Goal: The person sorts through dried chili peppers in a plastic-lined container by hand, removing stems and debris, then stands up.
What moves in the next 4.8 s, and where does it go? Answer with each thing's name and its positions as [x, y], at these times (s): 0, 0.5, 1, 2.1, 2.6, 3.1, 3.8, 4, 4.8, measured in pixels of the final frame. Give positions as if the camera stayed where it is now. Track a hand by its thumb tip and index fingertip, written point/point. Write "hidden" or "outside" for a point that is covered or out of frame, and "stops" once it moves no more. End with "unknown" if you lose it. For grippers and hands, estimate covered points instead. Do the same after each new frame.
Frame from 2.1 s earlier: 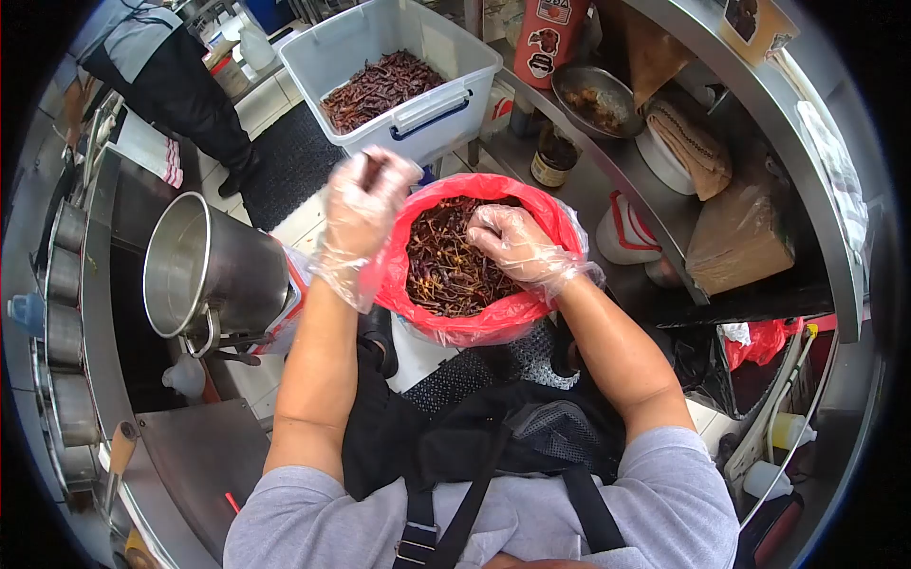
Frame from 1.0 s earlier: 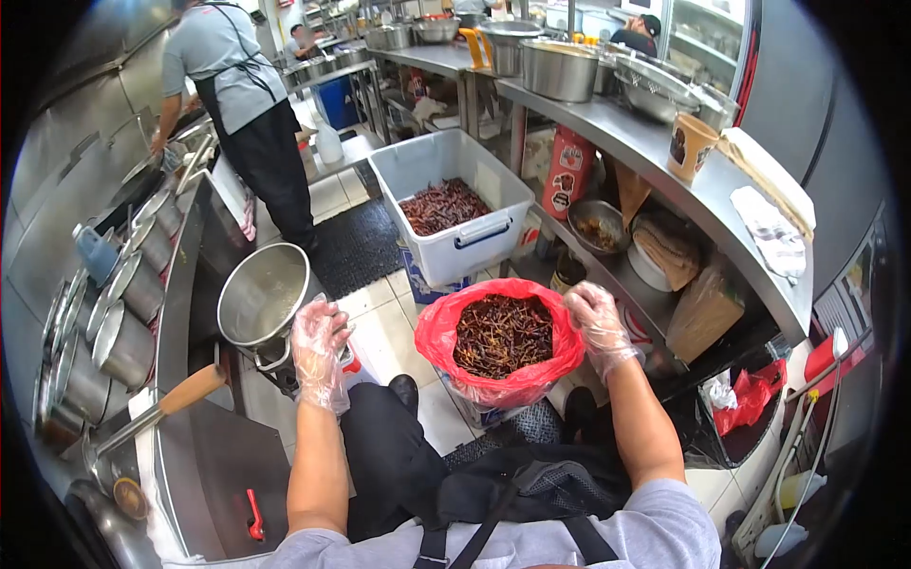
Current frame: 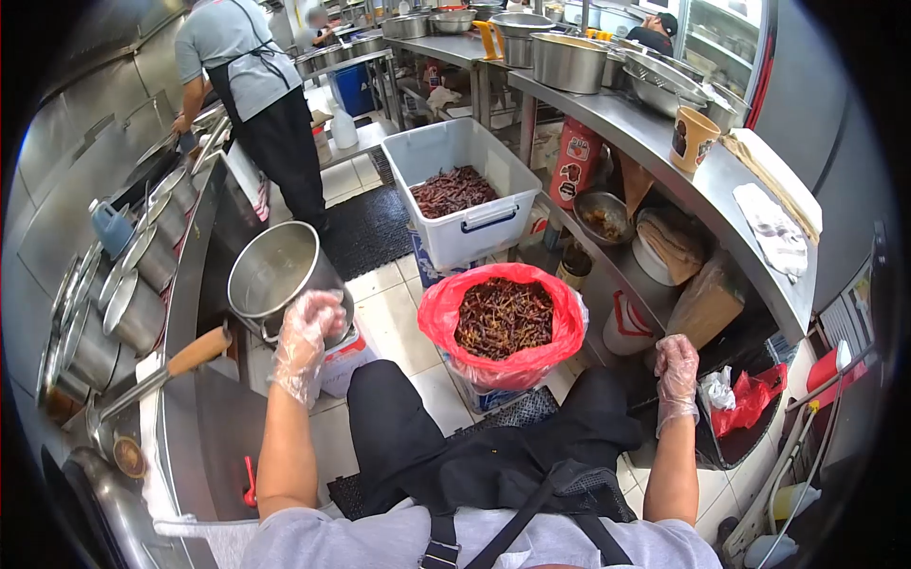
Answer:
left hand: [332, 304]/[335, 299] [309, 371]/[311, 364] [549, 294]/[585, 262] [592, 400]/[599, 388] [486, 317]/[496, 303] [475, 327]/[484, 322] [490, 310]/[495, 300] [491, 315]/[497, 307] [496, 298]/[496, 289]
right hand: [668, 335]/[663, 344] [662, 331]/[661, 342] [541, 292]/[544, 293] [535, 282]/[536, 285] [529, 327]/[523, 323] [516, 332]/[510, 325] [500, 316]/[501, 310] [500, 313]/[501, 307] [495, 303]/[497, 297]

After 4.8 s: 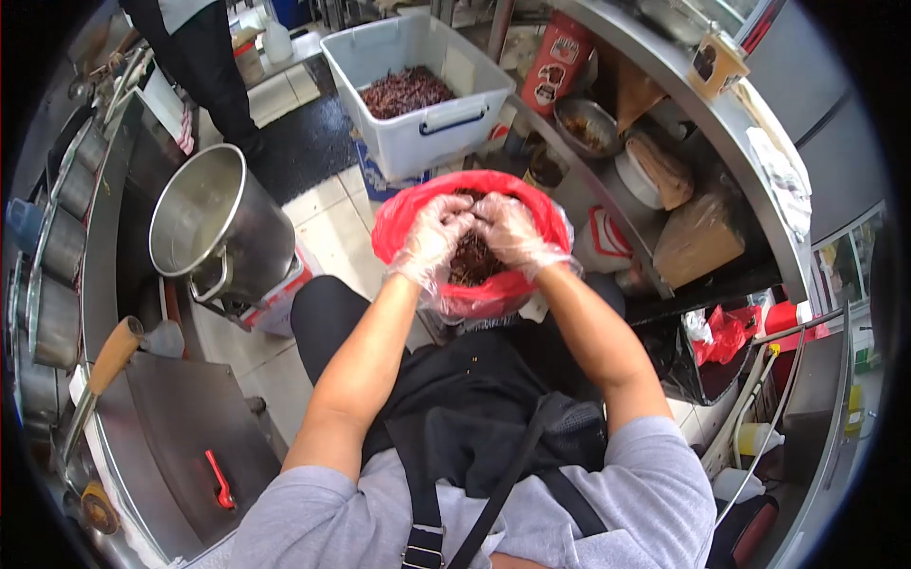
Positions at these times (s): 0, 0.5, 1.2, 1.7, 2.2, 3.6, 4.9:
handful of dried red chilies: [464, 212] [448, 203] [421, 208] [441, 214] [462, 219] [458, 228] hidden
left hand: [470, 214]/[469, 202] [462, 189]/[461, 190] [412, 178]/[422, 184] [439, 201]/[445, 203] [473, 222]/[475, 219] [456, 198]/[463, 209] [446, 178]/[446, 189]
right hand: [469, 220]/[470, 213] [470, 220]/[470, 222] [466, 223]/[466, 215] [464, 213]/[466, 213] [470, 206]/[478, 221] [465, 228]/[460, 229] [489, 213]/[496, 217]

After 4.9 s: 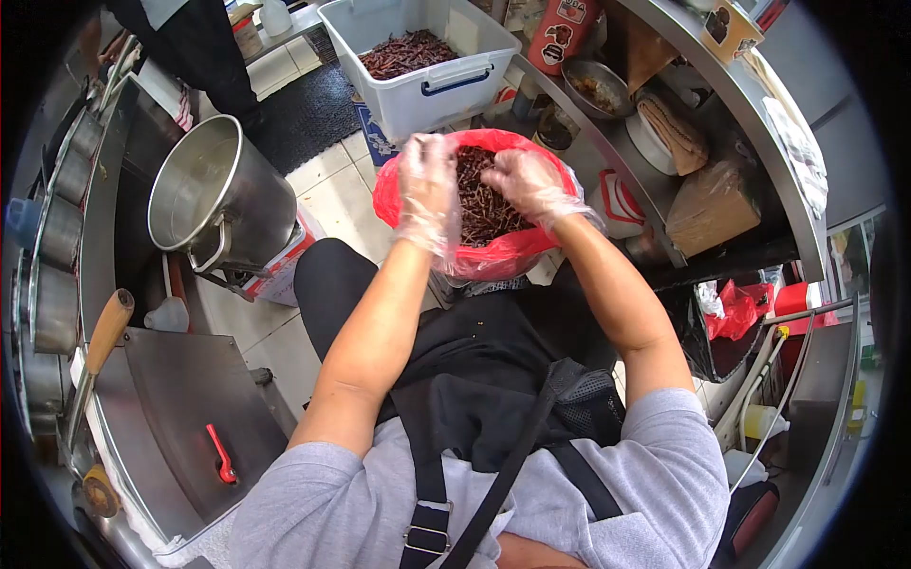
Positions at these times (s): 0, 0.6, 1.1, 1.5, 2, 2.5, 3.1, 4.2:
handful of dried red chilies: hidden [429, 173] [459, 172] [466, 173] [446, 190] [412, 183] [459, 164] [446, 156]
left hand: [448, 132]/[448, 144] [425, 152]/[431, 158] [481, 165]/[481, 157] [488, 179]/[489, 166] [455, 173]/[454, 190] [419, 157]/[431, 146] [474, 159]/[467, 159] [474, 156]/[480, 153]
right hand: [494, 170]/[502, 175] [505, 205]/[490, 207] [474, 169]/[466, 174] [480, 158]/[474, 164] [498, 162]/[507, 158] [460, 187]/[464, 186] [474, 168]/[480, 176] [507, 140]/[509, 144]

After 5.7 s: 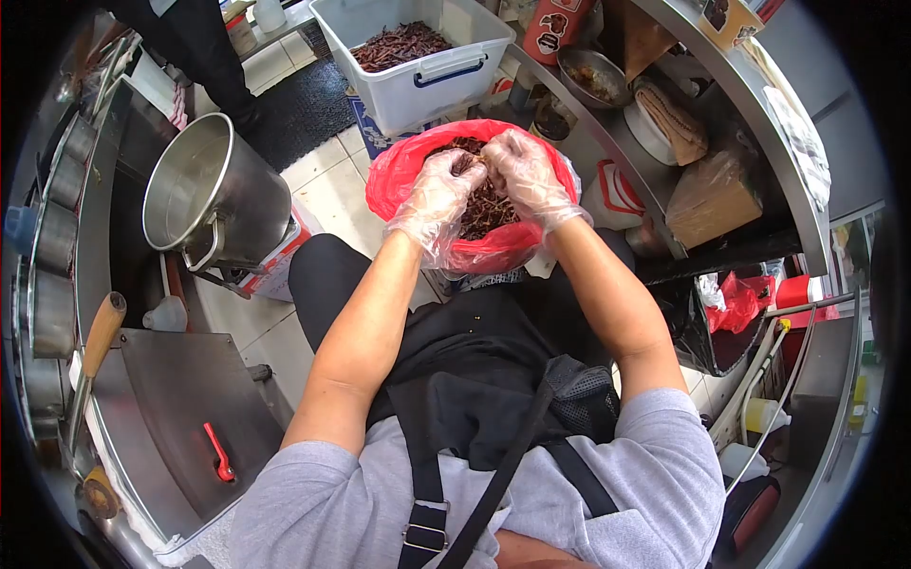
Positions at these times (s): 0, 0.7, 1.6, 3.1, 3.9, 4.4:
handful of dried red chilies: [461, 165] [465, 169] [404, 156] [454, 179] [454, 189] [433, 166]
left hand: [483, 164]/[480, 162] [483, 169]/[480, 161] [421, 139]/[432, 153] [472, 175]/[472, 171] [461, 190]/[469, 170] [448, 153]/[460, 159]
right hand: [488, 144]/[488, 154] [481, 156]/[488, 163] [476, 202]/[482, 195] [472, 167]/[471, 170] [480, 182]/[488, 196] [462, 173]/[471, 177]

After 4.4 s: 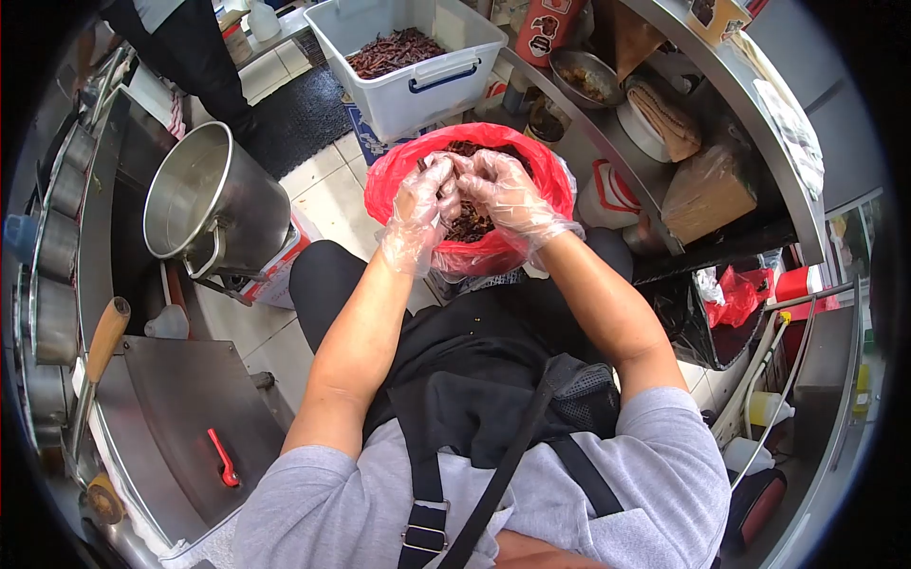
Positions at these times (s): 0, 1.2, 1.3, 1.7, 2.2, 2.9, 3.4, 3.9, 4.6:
handful of dried red chilies: hidden hidden hidden hidden hidden [421, 112] [467, 138] [447, 134] [418, 128]
left hand: [445, 157]/[456, 162] [411, 44]/[388, 29] [444, 138]/[445, 116] [478, 228]/[474, 208] [467, 165]/[460, 170] [425, 92]/[435, 99] [476, 144]/[473, 145] [460, 124]/[458, 131] [433, 128]/[441, 127]
right hand: [459, 176]/[467, 180] [493, 226]/[492, 224] [491, 224]/[490, 223] [492, 215]/[491, 210] [484, 165]/[489, 164] [465, 157]/[468, 158] [470, 151]/[478, 156] [470, 158]/[472, 157] [464, 151]/[470, 155]

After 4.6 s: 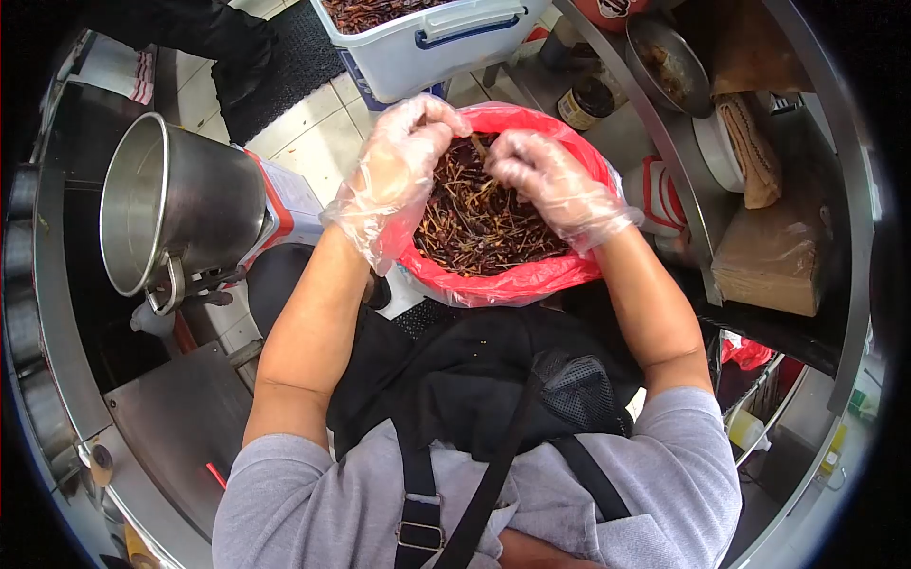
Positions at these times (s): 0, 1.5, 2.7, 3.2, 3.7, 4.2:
handful of dried red chilies: [421, 125] hidden [442, 143] [493, 169] [470, 160] [439, 153]
left hand: [445, 128]/[458, 125] [502, 161]/[503, 179] [474, 134]/[479, 141] [518, 178]/[513, 171] [491, 171]/[479, 162] [436, 102]/[440, 134]
right hand: [491, 165]/[498, 168] [508, 136]/[517, 136] [509, 158]/[509, 163] [515, 137]/[510, 141] [535, 133]/[535, 152] [509, 157]/[500, 162]

